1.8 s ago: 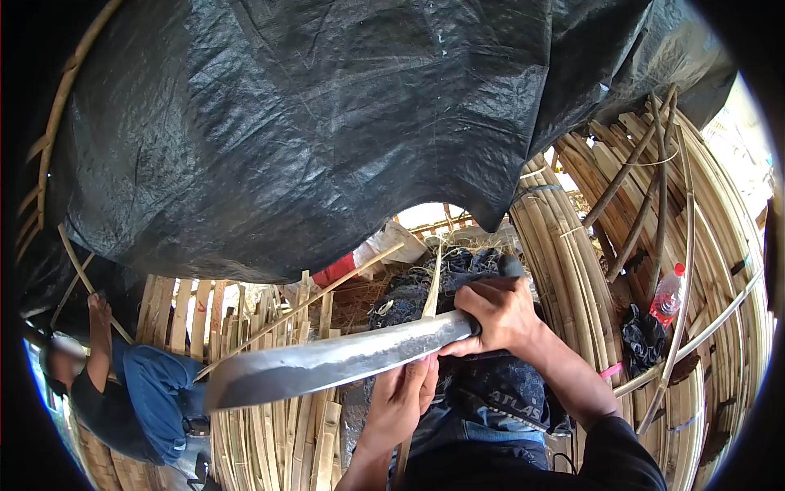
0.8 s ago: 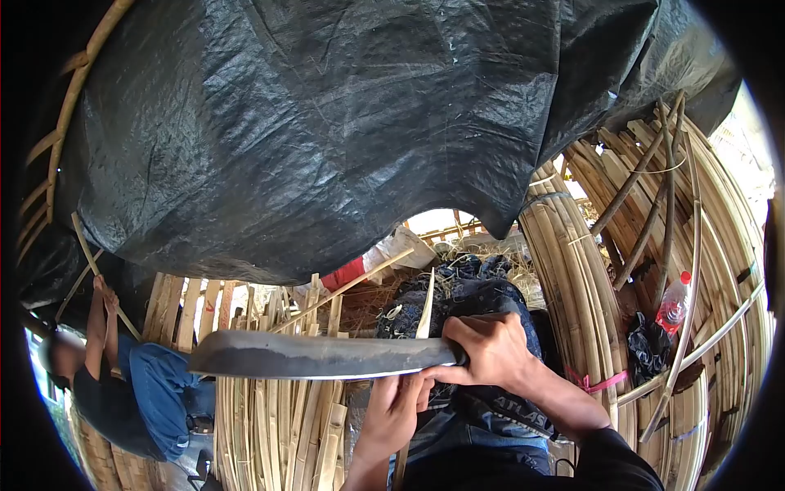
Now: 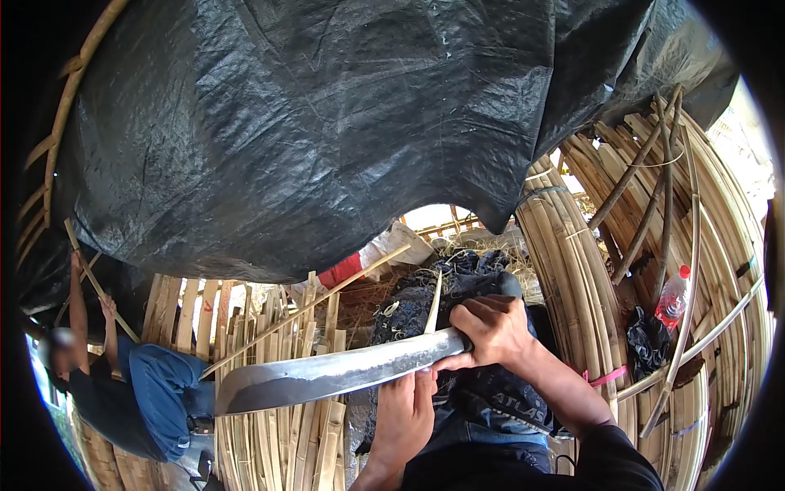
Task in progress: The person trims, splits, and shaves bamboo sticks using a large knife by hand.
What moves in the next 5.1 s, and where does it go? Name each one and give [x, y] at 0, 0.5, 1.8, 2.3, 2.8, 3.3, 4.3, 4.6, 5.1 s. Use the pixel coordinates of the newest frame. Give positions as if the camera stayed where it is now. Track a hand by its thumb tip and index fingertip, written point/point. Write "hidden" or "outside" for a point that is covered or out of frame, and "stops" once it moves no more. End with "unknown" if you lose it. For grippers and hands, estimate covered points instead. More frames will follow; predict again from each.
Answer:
large machete knife: [362, 367] [522, 182] [507, 197] [338, 290] [329, 401] [395, 325] [480, 195] [375, 243] [341, 308]
pointed bamboo stick: [430, 325] [406, 362] [406, 357] [405, 357] [411, 359] [418, 371] [427, 370] [431, 374] [421, 382]
left hand: [424, 366]/[428, 365] [404, 370]/[423, 387] [395, 360]/[416, 390] [394, 359]/[413, 373] [406, 387]/[410, 414] [410, 385]/[421, 408] [418, 380]/[427, 416] [425, 374]/[449, 401] [413, 362]/[433, 377]
right hand: [430, 365]/[465, 325] [529, 240]/[515, 271] [510, 259]/[493, 284] [440, 356]/[453, 334] [407, 402]/[440, 362] [455, 345]/[472, 319] [502, 277]/[480, 314] [463, 338]/[460, 346] [442, 363]/[460, 341]

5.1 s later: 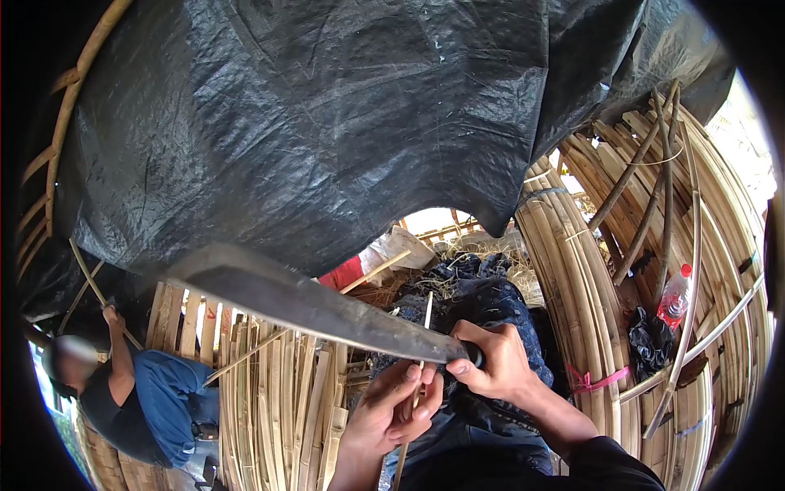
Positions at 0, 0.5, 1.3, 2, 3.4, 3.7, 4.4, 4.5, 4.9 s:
large machete knife: [337, 314] [320, 344] [450, 206] [461, 171] [507, 187] [350, 343] [477, 204] [478, 209] [337, 363]
pointed bamboo stick: [416, 387] [410, 397] [395, 387] [418, 386] [417, 370] [423, 382] [406, 374] [410, 370] [419, 342]
left hand: [408, 367]/[428, 382] [414, 366]/[432, 373] [390, 398]/[405, 419] [400, 375]/[415, 410] [415, 372]/[435, 376] [427, 369]/[435, 362] [405, 385]/[413, 390] [412, 381]/[424, 373] [426, 386]/[425, 377]
right hand: [438, 368]/[456, 346] [421, 373]/[446, 337] [481, 267]/[485, 281] [431, 323]/[417, 319] [452, 315]/[437, 317] [432, 369]/[461, 340] [516, 259]/[525, 276] [513, 275]/[518, 293] [427, 386]/[451, 356]

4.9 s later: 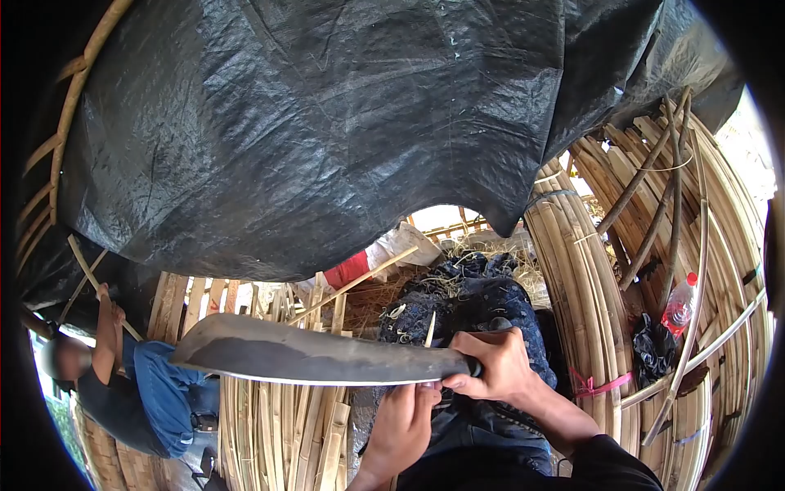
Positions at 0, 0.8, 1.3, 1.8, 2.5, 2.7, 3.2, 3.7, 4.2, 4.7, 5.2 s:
large machete knife: [343, 360] [450, 274] [537, 211] [517, 197] [515, 202] [513, 197] [513, 210] [476, 196] [491, 180] [371, 352] [413, 274]
pointed bamboo stick: [428, 341] [421, 379] [428, 385] [430, 395] [422, 393] [421, 392] [417, 388] [418, 388] [423, 364] [422, 314] [387, 323]
left hand: [434, 386]/[432, 377] [428, 404]/[414, 380] [434, 400]/[435, 394] [416, 400]/[433, 437] [408, 394]/[424, 436] [406, 396]/[421, 436] [404, 387]/[420, 425] [412, 393]/[446, 395] [400, 450]/[411, 463] [406, 396]/[414, 419] [385, 421]/[390, 446]
right hand: [434, 386]/[459, 356] [499, 310]/[518, 307] [509, 299]/[495, 309] [453, 358]/[442, 350] [431, 355]/[428, 340] [428, 355]/[424, 345] [436, 344]/[422, 333] [432, 328]/[430, 330] [455, 250]/[452, 253] [433, 384]/[452, 363] [460, 304]/[481, 297]

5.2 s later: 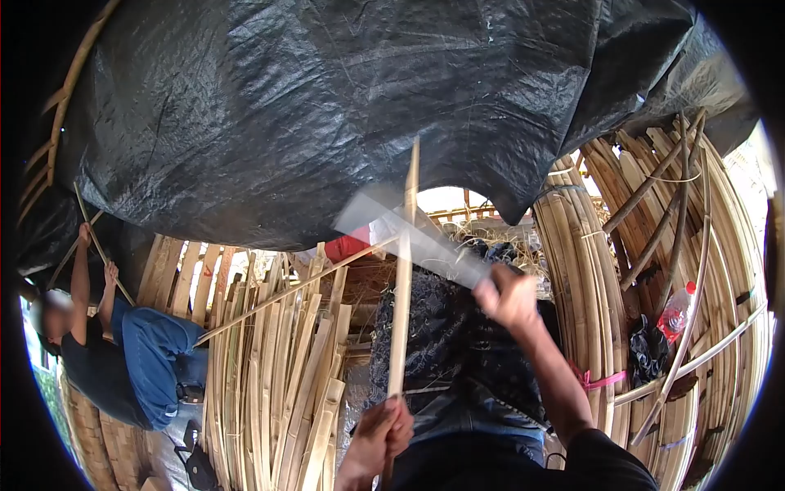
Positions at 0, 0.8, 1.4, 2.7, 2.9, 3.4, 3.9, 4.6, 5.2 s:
large machete knife: [427, 248] [466, 230] [484, 145] [376, 430] [386, 438] [407, 359] [474, 210] [370, 382] [415, 301]
pointed bamboo stick: [402, 295] [450, 309] [449, 282] [468, 280] [466, 281] [452, 272] [424, 273] [439, 254] [425, 274]
left hand: [393, 399]/[396, 426] [425, 385]/[444, 388] [387, 425]/[397, 424] [420, 440]/[426, 432] [402, 442]/[420, 431] [395, 434]/[401, 454] [371, 447]/[382, 464] [401, 414]/[403, 439] [375, 441]/[380, 465]
right hand: [473, 283]/[493, 279] [431, 346]/[428, 341] [463, 225]/[457, 234] [433, 431]/[452, 398] [441, 428]/[465, 390] [466, 377]/[495, 352] [508, 266]/[523, 264] [426, 385]/[447, 355] [469, 318]/[493, 296]

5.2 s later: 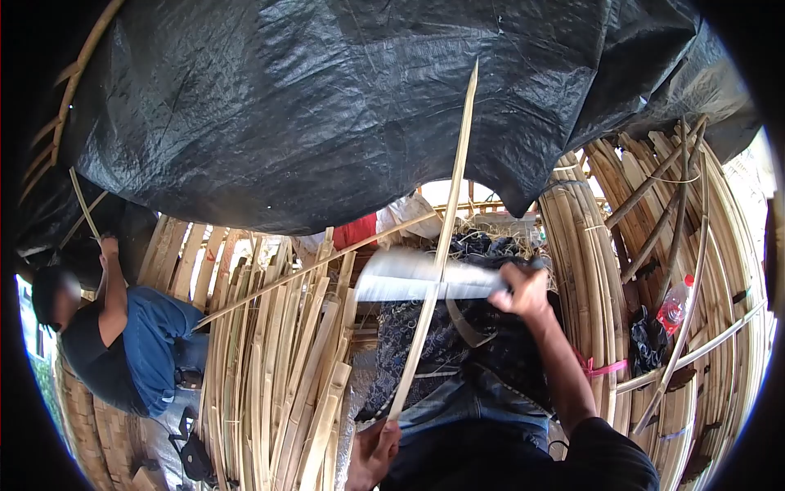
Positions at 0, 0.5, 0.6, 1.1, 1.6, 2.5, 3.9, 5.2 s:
large machete knife: [429, 280] [394, 284] [388, 285] [388, 328] [437, 231] [415, 254] [405, 269] [395, 299]
pointed bamboo stick: [442, 252] [456, 234] [458, 237] [448, 250] [466, 265] [450, 220] [440, 197] [442, 228]
left hand: [388, 419]/[392, 446] [406, 412]/[411, 431] [407, 410]/[417, 396] [400, 398]/[405, 376] [418, 405]/[424, 386] [409, 352]/[416, 374] [410, 364]/[412, 394] [399, 403]/[397, 420]
right hand: [482, 297]/[504, 277] [454, 314]/[474, 295] [451, 312]/[472, 290] [446, 345]/[466, 318] [438, 327]/[439, 325] [465, 286]/[497, 276] [463, 294]/[491, 276] [450, 308]/[475, 281]

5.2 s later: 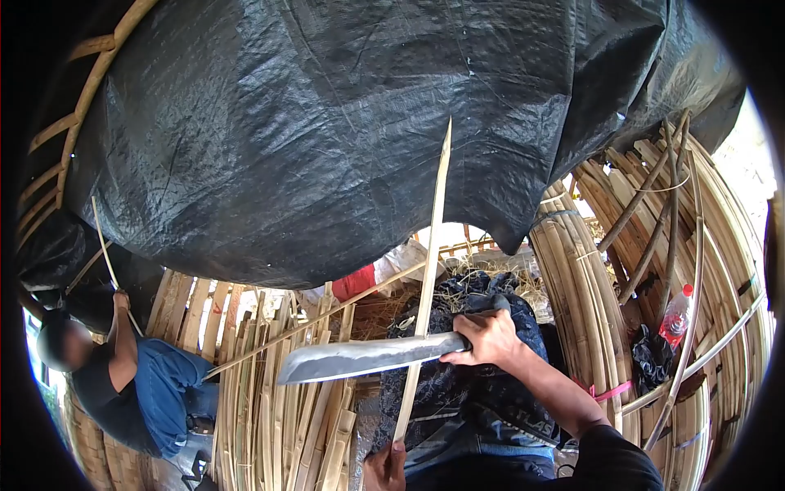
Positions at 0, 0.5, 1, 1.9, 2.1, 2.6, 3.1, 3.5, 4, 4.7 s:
large machete knife: [386, 354] [477, 227] [396, 340] [434, 310] [514, 134] [575, 177] [500, 243] [534, 242] [546, 219] [517, 236]
pointed bamboo stick: [428, 282] [400, 297] [417, 291] [431, 296] [419, 315] [438, 315] [457, 265] [478, 261] [496, 267] [482, 299]
left hand: [397, 447]/[397, 462] [382, 461]/[389, 470] [391, 460]/[393, 463] [390, 452]/[392, 455] [390, 453]/[392, 456] [392, 454]/[393, 456] [409, 432]/[410, 456] [432, 440]/[427, 466] [408, 456]/[430, 453] [397, 437]/[409, 447]
right hand: [439, 359]/[463, 331] [504, 287]/[508, 287] [450, 347]/[472, 321] [488, 300]/[501, 270] [540, 190]/[549, 206] [544, 248]/[523, 254] [452, 339]/[445, 332] [474, 344]/[446, 345] [486, 284]/[488, 291] [504, 322]/[464, 306]

